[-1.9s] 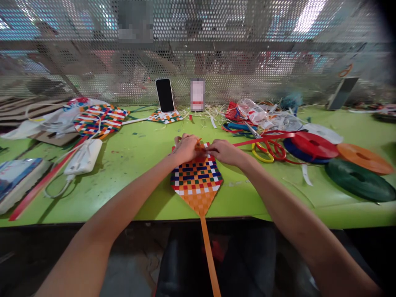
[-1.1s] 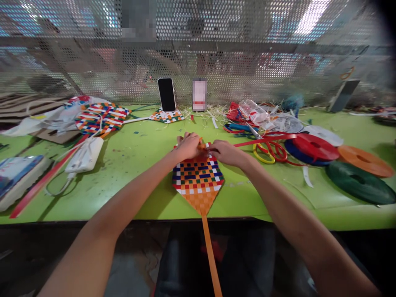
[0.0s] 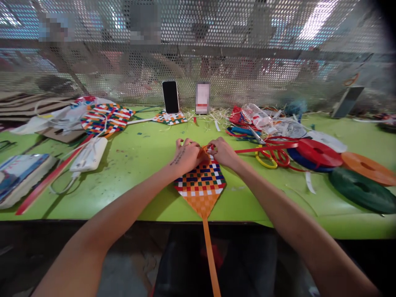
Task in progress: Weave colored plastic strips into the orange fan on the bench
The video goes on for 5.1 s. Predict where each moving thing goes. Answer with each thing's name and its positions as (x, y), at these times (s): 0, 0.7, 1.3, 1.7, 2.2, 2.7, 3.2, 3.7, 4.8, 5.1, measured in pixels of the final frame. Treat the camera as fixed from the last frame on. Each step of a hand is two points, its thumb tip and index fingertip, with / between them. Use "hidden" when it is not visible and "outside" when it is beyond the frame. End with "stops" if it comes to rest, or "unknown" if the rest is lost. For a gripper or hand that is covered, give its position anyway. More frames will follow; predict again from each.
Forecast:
left hand: (208, 155)/(201, 157) (207, 156)/(200, 156) (207, 156)/(199, 157) (207, 156)/(200, 156) (207, 157)/(200, 157) (208, 157)/(201, 157) (208, 156)/(199, 155) (207, 156)/(198, 153) (195, 151)/(196, 150) (195, 152)/(195, 151)
right hand: (210, 151)/(207, 149) (212, 152)/(207, 153) (216, 154)/(207, 155) (211, 151)/(206, 151) (211, 150)/(209, 151) (212, 151)/(207, 152) (216, 153)/(206, 154) (216, 153)/(207, 155) (203, 152)/(200, 151) (203, 151)/(199, 152)

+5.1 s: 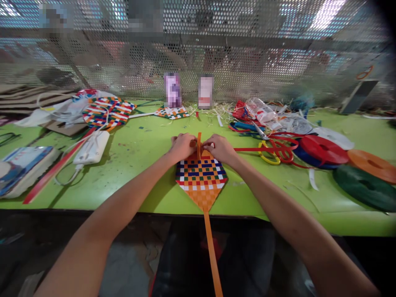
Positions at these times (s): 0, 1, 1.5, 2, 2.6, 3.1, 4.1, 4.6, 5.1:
left hand: (197, 147)/(197, 146) (200, 148)/(199, 145) (197, 147)/(198, 146) (198, 143)/(197, 133) (196, 145)/(195, 135) (197, 147)/(199, 148) (193, 146)/(193, 148) (191, 146)/(194, 148) (192, 145)/(195, 141)
right hand: (206, 146)/(202, 147) (213, 149)/(201, 147) (205, 147)/(203, 147) (207, 147)/(204, 146) (207, 146)/(203, 146) (208, 145)/(205, 146) (214, 138)/(211, 138) (201, 147)/(195, 147) (201, 148)/(195, 148)

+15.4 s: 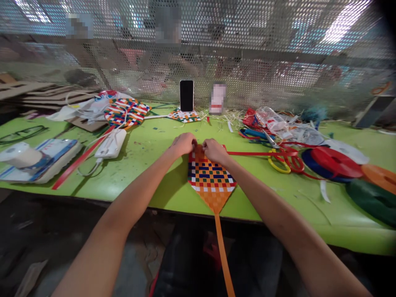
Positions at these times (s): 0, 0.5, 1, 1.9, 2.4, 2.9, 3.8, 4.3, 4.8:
long red plastic strip: (251, 153) (250, 153) (242, 155) (252, 152) stops
left hand: (192, 148)/(196, 147) (194, 150)/(196, 148) (196, 152)/(195, 149) (191, 150)/(196, 148) (187, 149)/(192, 144) (188, 149)/(191, 144) (186, 128)/(185, 116) (192, 146)/(193, 145) (190, 147)/(193, 145)
right hand: (205, 148)/(203, 150) (203, 147)/(200, 149) (235, 153)/(238, 152) (203, 149)/(198, 147) (198, 155)/(196, 152) stops

